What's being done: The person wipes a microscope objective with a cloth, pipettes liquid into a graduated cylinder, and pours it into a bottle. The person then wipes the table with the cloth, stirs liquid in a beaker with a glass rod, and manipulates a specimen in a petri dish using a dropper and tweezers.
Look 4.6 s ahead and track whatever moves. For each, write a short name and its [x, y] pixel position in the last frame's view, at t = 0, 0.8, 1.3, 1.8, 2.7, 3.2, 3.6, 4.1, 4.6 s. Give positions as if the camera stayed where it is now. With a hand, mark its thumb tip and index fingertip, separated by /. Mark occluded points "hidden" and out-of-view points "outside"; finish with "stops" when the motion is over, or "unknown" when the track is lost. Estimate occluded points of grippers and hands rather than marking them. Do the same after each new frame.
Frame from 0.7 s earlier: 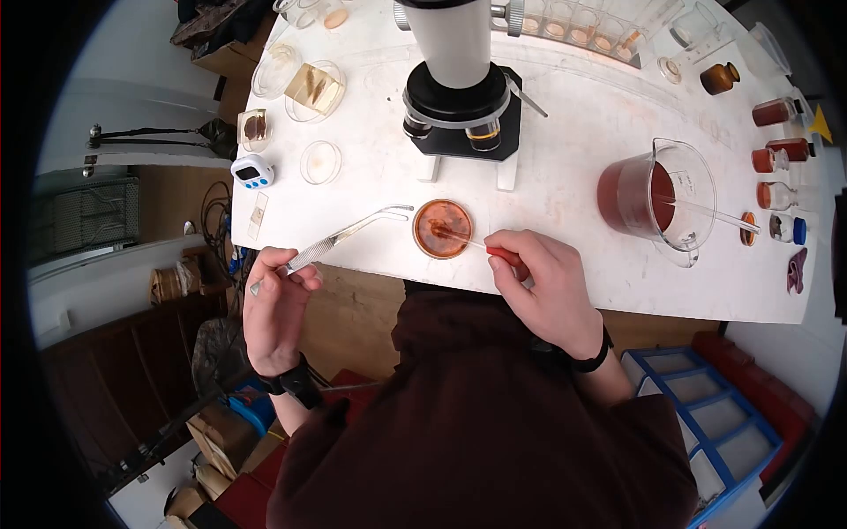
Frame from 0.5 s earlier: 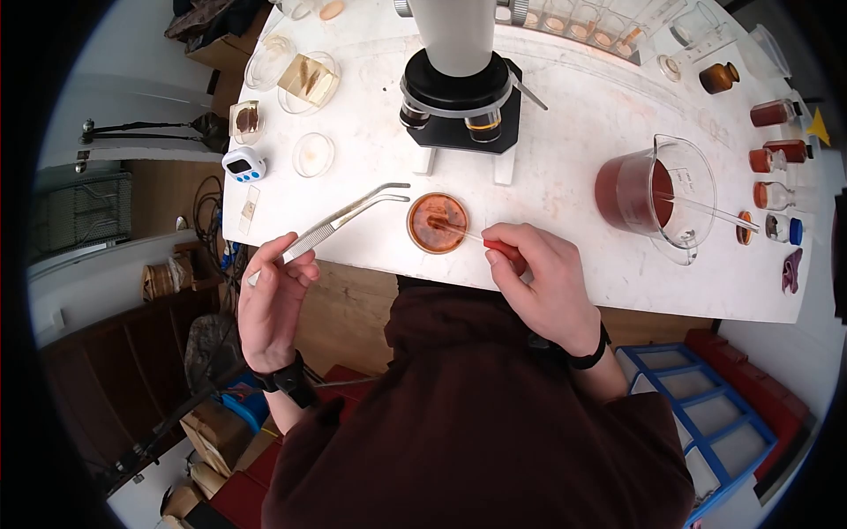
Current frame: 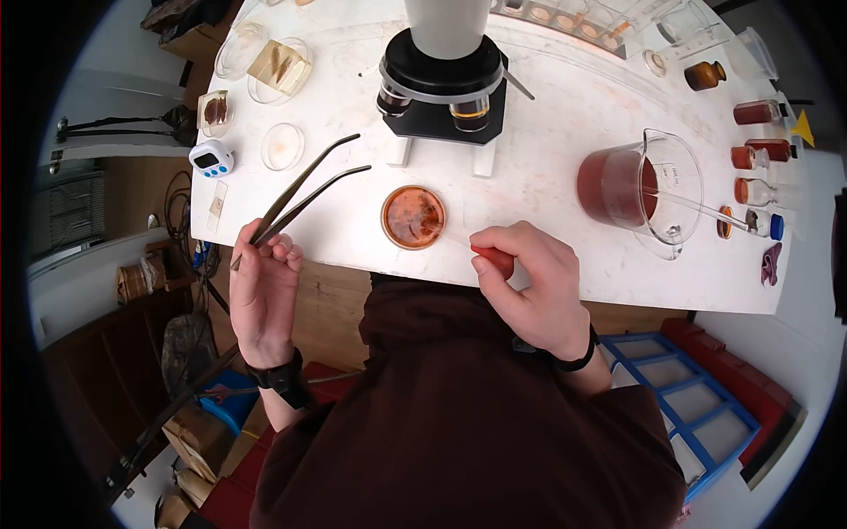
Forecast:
curved metal tweezers: [294, 200] [308, 237] [302, 228] [337, 260] [356, 256] stops
glass dropper with red bulb: [470, 246] [458, 236] [454, 230] [454, 233] [447, 231] [455, 229] [472, 244] [454, 237] [455, 236]
left hand: [235, 247]/[259, 213] [241, 226]/[262, 208] [241, 215]/[263, 194] [292, 195]/[313, 196] [304, 189]/[328, 195] stops
right hand: [479, 258]/[481, 241] [464, 250]/[466, 229] [458, 248]/[462, 222] [458, 249]/[457, 227] [446, 243]/[453, 228] [444, 239]/[453, 221] [461, 246]/[473, 238] [453, 246]/[458, 233] [447, 244]/[451, 228]

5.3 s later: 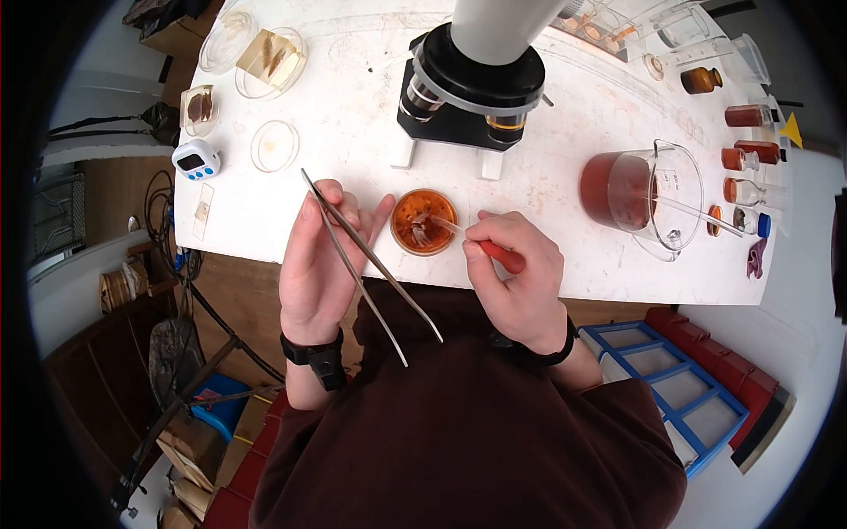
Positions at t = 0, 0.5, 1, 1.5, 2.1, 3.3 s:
curved metal tweezers: [365, 264] [364, 263] [364, 263] [308, 249] [291, 249] [318, 279]
glass dropper with red bulb: [476, 241] [468, 234] [462, 237] stops
left hand: [308, 196]/[334, 200] [309, 196]/[335, 200] [307, 198]/[332, 202] [257, 269]/[252, 249] [224, 272]/[233, 251] [283, 315]/[269, 293]

